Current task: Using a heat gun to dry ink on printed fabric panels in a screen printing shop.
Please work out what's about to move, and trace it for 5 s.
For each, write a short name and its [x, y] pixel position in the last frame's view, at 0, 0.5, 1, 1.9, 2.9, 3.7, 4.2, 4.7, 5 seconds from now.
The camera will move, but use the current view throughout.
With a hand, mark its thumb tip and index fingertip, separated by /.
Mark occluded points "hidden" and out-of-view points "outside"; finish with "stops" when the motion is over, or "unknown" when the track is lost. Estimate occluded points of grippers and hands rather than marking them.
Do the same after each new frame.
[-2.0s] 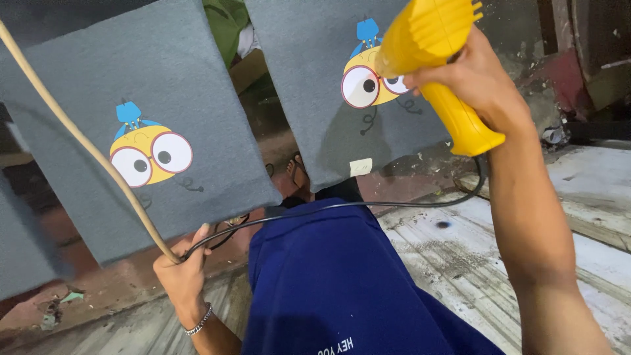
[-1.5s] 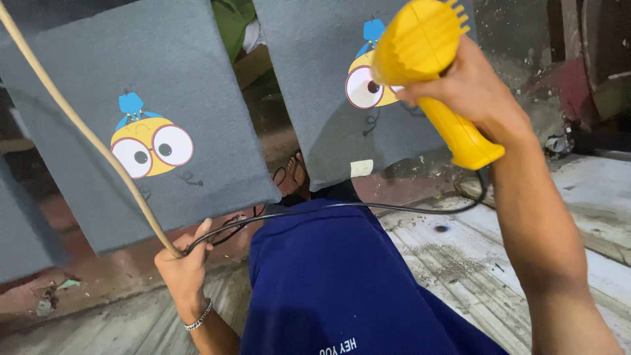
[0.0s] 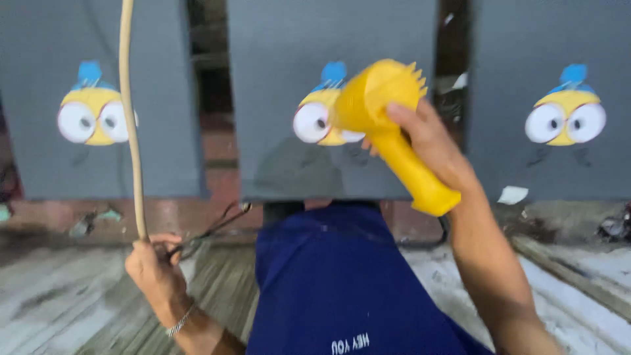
yellow heat gun with black cord: [385, 120] [353, 109] [357, 123] [398, 130] [387, 117] [401, 137] [337, 148] [294, 124] [292, 124]
long bent wooden stick: [129, 113] [80, 102] [114, 86] [122, 85] [131, 75] [128, 73] [119, 91] [116, 109] [114, 110]
left hand: [142, 238]/[176, 241] [92, 217]/[130, 225] [103, 199]/[138, 212] [113, 196]/[146, 210] [118, 188]/[152, 205] [115, 189]/[148, 206] [111, 200]/[145, 215] [109, 208]/[142, 223] [109, 210]/[141, 226]
right hand: [385, 107]/[368, 119] [343, 92]/[347, 96] [351, 102]/[348, 107] [401, 106]/[397, 108] [382, 96]/[384, 95] [401, 116]/[401, 117] [330, 137]/[333, 131] [279, 104]/[296, 111] [276, 102]/[291, 110]

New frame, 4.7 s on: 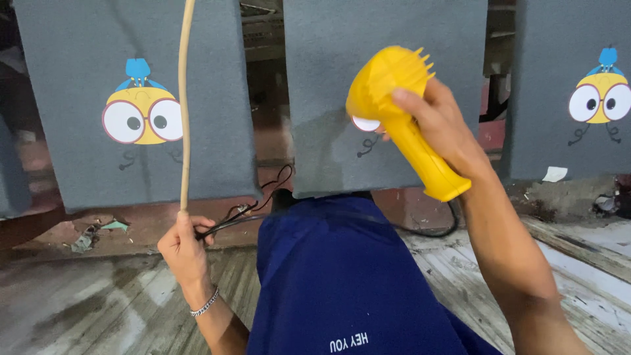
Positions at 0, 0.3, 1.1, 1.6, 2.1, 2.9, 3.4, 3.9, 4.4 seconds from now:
yellow heat gun with black cord: [396, 110] [397, 110] [416, 86] [411, 89] [419, 139] [397, 115] [440, 100] [430, 87] [256, 112]
long bent wooden stick: [184, 106] [182, 107] [183, 108] [184, 111] [189, 106] [186, 116] [196, 118] [180, 120] [70, 111]
left hand: [182, 210]/[211, 224] [182, 212]/[211, 227] [177, 215]/[208, 225] [178, 215]/[209, 226] [184, 210]/[212, 222] [181, 217]/[212, 228] [191, 214]/[219, 227] [177, 224]/[210, 233] [58, 229]/[91, 239]
right hand: [390, 90]/[391, 98] [390, 88]/[389, 97] [414, 63]/[409, 64] [411, 67]/[403, 68] [413, 125]/[402, 126] [390, 100]/[383, 98] [444, 77]/[431, 82] [432, 65]/[422, 68] [263, 94]/[255, 94]

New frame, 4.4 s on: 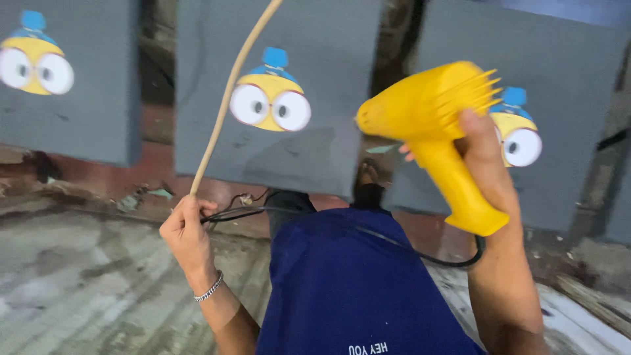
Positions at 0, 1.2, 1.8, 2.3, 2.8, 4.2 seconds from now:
yellow heat gun with black cord: [434, 128] [253, 107] [253, 95] [267, 89] [287, 98] [277, 145]
long bent wooden stick: [230, 89] [95, 46] [120, 47] [126, 42] [133, 46] [122, 52]
left hand: [194, 194]/[215, 209] [38, 161]/[74, 180] [47, 159]/[80, 171] [51, 152]/[80, 166] [58, 154]/[85, 178] [50, 155]/[84, 172]
right hand: [467, 115]/[426, 110] [246, 83]/[257, 92] [240, 68]/[258, 72] [254, 64]/[272, 65] [280, 70]/[295, 74] [269, 126]/[286, 126]

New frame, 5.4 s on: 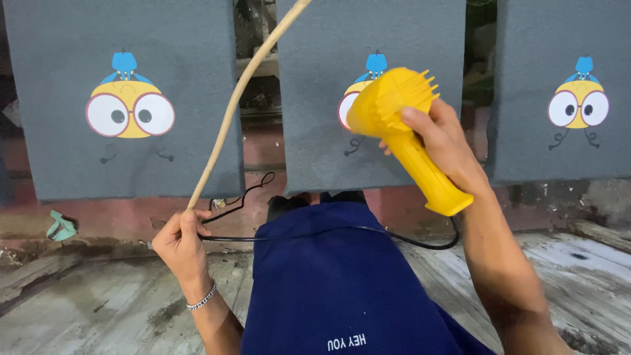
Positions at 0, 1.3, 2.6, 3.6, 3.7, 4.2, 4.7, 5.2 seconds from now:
yellow heat gun with black cord: [399, 128] [381, 108] [391, 86] [419, 82] [407, 73] [215, 115] [39, 128] [34, 119]
long bent wooden stick: [236, 97] [226, 104] [229, 99] [231, 92] [232, 91] [117, 90] outside outside
left hand: [192, 205]/[209, 216] [185, 215]/[203, 224] [182, 215]/[204, 232] [189, 209]/[208, 217] [183, 208]/[204, 217] [27, 217]/[63, 222] outside outside
right hand: [396, 105]/[393, 115] [373, 82]/[373, 95] [388, 66]/[383, 71] [411, 51]/[411, 69] [406, 37]/[401, 54] [213, 98]/[215, 95] [1, 98]/[46, 117] outside/[47, 101]

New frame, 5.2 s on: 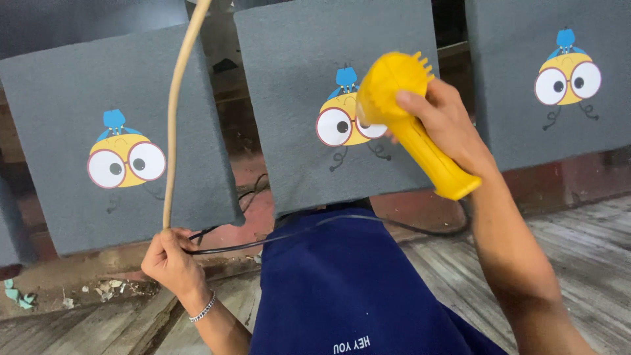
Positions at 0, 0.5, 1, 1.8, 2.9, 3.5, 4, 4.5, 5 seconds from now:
yellow heat gun with black cord: [402, 113] [393, 101] [408, 95] [432, 117] [415, 133] [397, 140] [387, 116] [381, 129] [385, 142]
long bent wooden stick: [173, 104] [223, 107] [212, 99] [207, 90] [225, 110] [211, 114] [217, 117] [208, 112] [220, 110]
left hand: [164, 227]/[191, 239] [186, 223]/[209, 240] [188, 220]/[209, 232] [188, 214]/[210, 234] [197, 215]/[215, 228] [189, 221]/[211, 234] [187, 227]/[207, 238] stops
right hand: [395, 97]/[389, 100] [386, 87]/[382, 82] [404, 73]/[401, 74] [434, 95]/[421, 100] [410, 112]/[415, 123] [388, 113]/[390, 127] [378, 86]/[381, 99] [372, 100]/[373, 114] [377, 120]/[380, 130]

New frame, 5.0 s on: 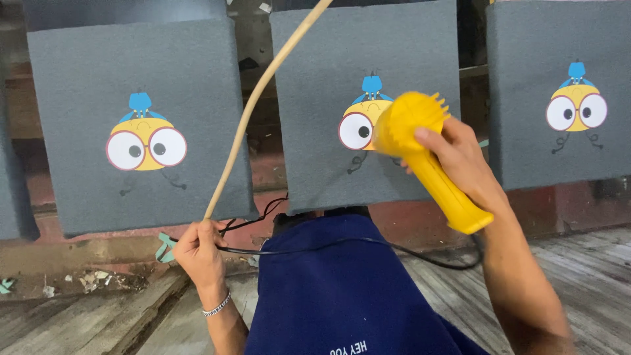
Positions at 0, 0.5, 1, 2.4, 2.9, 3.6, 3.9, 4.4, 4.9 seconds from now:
yellow heat gun with black cord: [418, 148] [392, 153] [397, 153] [382, 122] [389, 109] [433, 96] [290, 130] [123, 154] [190, 128]
long bent wooden stick: [250, 105] [249, 101] [244, 106] [228, 110] [236, 106] [207, 105] [116, 109] outside outside
left hand: [205, 217]/[222, 229] [207, 216]/[224, 228] [202, 218]/[219, 230] [189, 222]/[209, 233] [195, 220]/[215, 231] [154, 230]/[181, 252] [19, 246]/[53, 267] outside outside
right hand: [414, 125]/[411, 136] [385, 140]/[384, 147] [387, 135]/[390, 143] [373, 101]/[380, 111] [373, 87]/[383, 99] [487, 75]/[470, 60] [326, 113]/[319, 100] [106, 140]/[127, 135] [180, 125]/[188, 126]

